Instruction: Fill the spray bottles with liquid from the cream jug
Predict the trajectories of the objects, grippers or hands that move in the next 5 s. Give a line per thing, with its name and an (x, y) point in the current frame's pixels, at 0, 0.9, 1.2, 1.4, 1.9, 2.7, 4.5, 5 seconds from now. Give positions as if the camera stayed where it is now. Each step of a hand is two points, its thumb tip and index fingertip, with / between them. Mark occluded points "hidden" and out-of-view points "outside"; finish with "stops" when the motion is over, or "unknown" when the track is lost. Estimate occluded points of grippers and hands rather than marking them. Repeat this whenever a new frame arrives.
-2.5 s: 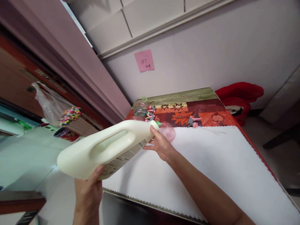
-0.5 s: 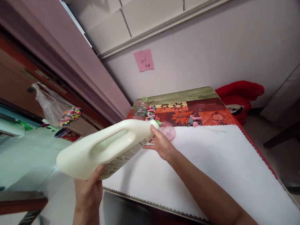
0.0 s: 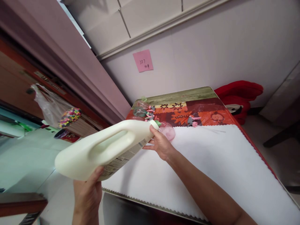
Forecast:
cream plastic jug: (108, 149) (108, 150) (108, 150) (108, 150) (108, 150) (109, 149) (118, 135) (118, 136)
pink and grey spray head: (193, 121) (193, 121) (193, 121) (193, 121) (193, 121) (193, 121) (194, 121) (197, 92)
left hand: (104, 162)/(93, 154) (104, 163)/(93, 154) (104, 163)/(93, 153) (103, 162)/(93, 153) (104, 163)/(94, 154) (104, 163)/(96, 152) (112, 142)/(109, 143) (171, 144)/(155, 131)
right hand: (150, 125)/(145, 126) (150, 125)/(146, 126) (151, 125)/(146, 127) (150, 125)/(145, 126) (151, 125)/(146, 126) (152, 124)/(147, 124) (194, 125)/(195, 121) (192, 103)/(189, 100)

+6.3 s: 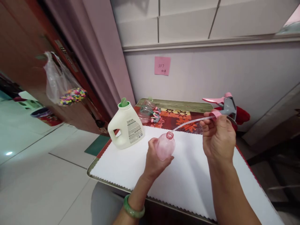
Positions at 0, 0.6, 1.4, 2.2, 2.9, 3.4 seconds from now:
pink translucent bottle: (165, 146) (150, 164) (153, 170) (149, 184) (161, 173) (161, 170)
pink and grey spray head: (225, 106) (161, 127) (168, 122) (174, 127) (188, 124) (182, 125)
left hand: (172, 157)/(158, 141) (137, 170)/(147, 151) (134, 160)/(168, 168) (181, 203)/(138, 177) (179, 181)/(151, 171) (149, 157)/(163, 154)
right hand: (225, 114)/(214, 114) (156, 136)/(154, 134) (169, 123)/(165, 137) (177, 126)/(171, 137) (183, 125)/(178, 137) (178, 130)/(174, 142)

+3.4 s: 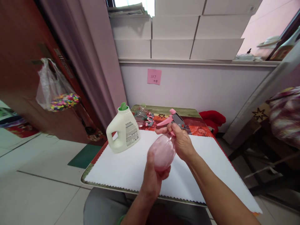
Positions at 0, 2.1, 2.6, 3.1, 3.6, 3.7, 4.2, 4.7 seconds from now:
pink translucent bottle: (162, 153) (197, 118) stops
pink and grey spray head: (175, 119) (199, 109) stops
pink translucent bottle: (140, 124) (140, 124) (140, 124) (140, 124) (164, 143) (161, 144) (155, 152) (163, 152)
pink and grey spray head: (150, 123) (150, 123) (150, 123) (152, 124) (179, 131) (175, 129) (171, 130) (178, 126)
left hand: (151, 148)/(161, 149) (163, 149)/(160, 142) (163, 152)/(160, 143) (163, 153)/(160, 143) (168, 155)/(154, 138) (163, 155)/(151, 140) (156, 163)/(159, 156) (149, 154)/(152, 148)
right hand: (173, 123)/(170, 133) (194, 118)/(202, 116) (156, 124)/(157, 122) (151, 123)/(151, 122) (172, 134)/(172, 131) (170, 133)/(169, 124) (165, 127)/(164, 135) (168, 126)/(166, 134)

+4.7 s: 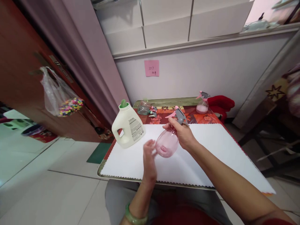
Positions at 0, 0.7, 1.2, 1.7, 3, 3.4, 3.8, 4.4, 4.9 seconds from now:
cream plastic jug: (128, 127) (128, 127) (128, 127) (128, 127) (133, 139) (134, 145) (134, 144) (133, 134) (133, 130)
pink translucent bottle: (167, 143) (162, 171) (161, 135) (170, 125) stops
pink and grey spray head: (180, 116) (202, 109) (194, 120) (192, 128) stops
left hand: (153, 146)/(156, 140) (148, 161)/(171, 163) (167, 138)/(158, 130) (176, 129)/(167, 118) (125, 132)/(121, 134) (117, 151)/(94, 142) (133, 160)/(125, 152) (127, 145)/(118, 137) (129, 138)/(118, 130)
right hand: (169, 118)/(167, 126) (200, 107)/(199, 117) (195, 125)/(196, 121) (194, 130)/(192, 126) (150, 136)/(152, 122) (151, 134)/(150, 125) (154, 130)/(153, 122) (161, 118)/(156, 117) (163, 115)/(157, 117)

